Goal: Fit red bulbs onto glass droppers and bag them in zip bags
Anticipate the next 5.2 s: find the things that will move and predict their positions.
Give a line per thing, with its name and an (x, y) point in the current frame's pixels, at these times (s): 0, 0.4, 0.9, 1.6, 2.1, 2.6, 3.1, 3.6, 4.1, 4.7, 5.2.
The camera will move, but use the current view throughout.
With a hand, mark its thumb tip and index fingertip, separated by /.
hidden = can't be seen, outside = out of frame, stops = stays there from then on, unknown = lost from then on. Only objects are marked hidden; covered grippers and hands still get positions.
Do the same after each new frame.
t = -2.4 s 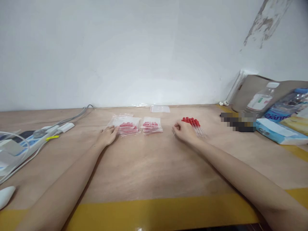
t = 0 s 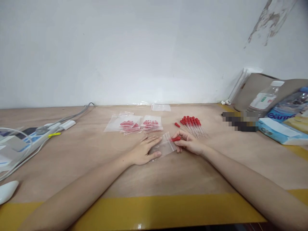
glass dropper with red bulb: (170, 141) (167, 145) (165, 151) stops
glass dropper with red bulb: (181, 128) (181, 128) (181, 128) (186, 130) (184, 136) (170, 145) (167, 148) stops
glass dropper with red bulb: hidden hidden hidden hidden hidden hidden hidden (189, 119) (185, 131) (170, 146) (168, 145)
left hand: (161, 154)/(163, 138) (156, 156)/(161, 143) (155, 152)/(157, 148) (155, 154)/(160, 148) (155, 157)/(160, 144) (155, 158)/(160, 143) (155, 158)/(158, 149) (155, 155)/(154, 151) (155, 157)/(159, 141) stops
right hand: (175, 143)/(175, 140) (174, 147)/(171, 145) (177, 139)/(175, 138) (185, 123)/(188, 114) (182, 133)/(188, 129) (177, 144)/(178, 142) (185, 130)/(186, 129) (187, 121)/(190, 123) (183, 130)/(190, 124) (175, 144)/(176, 142) (172, 142)/(174, 142)

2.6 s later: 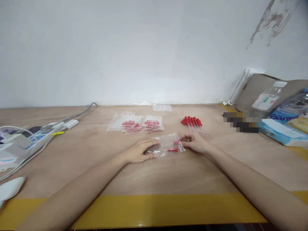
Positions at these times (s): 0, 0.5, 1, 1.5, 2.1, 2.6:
glass dropper with red bulb: hidden hidden (190, 119) (187, 132) (171, 146) (169, 145)
left hand: (157, 157)/(162, 142) (157, 157)/(159, 148) (156, 155)/(156, 150) (157, 157)/(161, 141) stops
right hand: (178, 144)/(179, 142) (187, 130)/(187, 129) (188, 121)/(191, 123) (184, 130)/(191, 125) (176, 144)/(178, 142) (173, 142)/(176, 141)

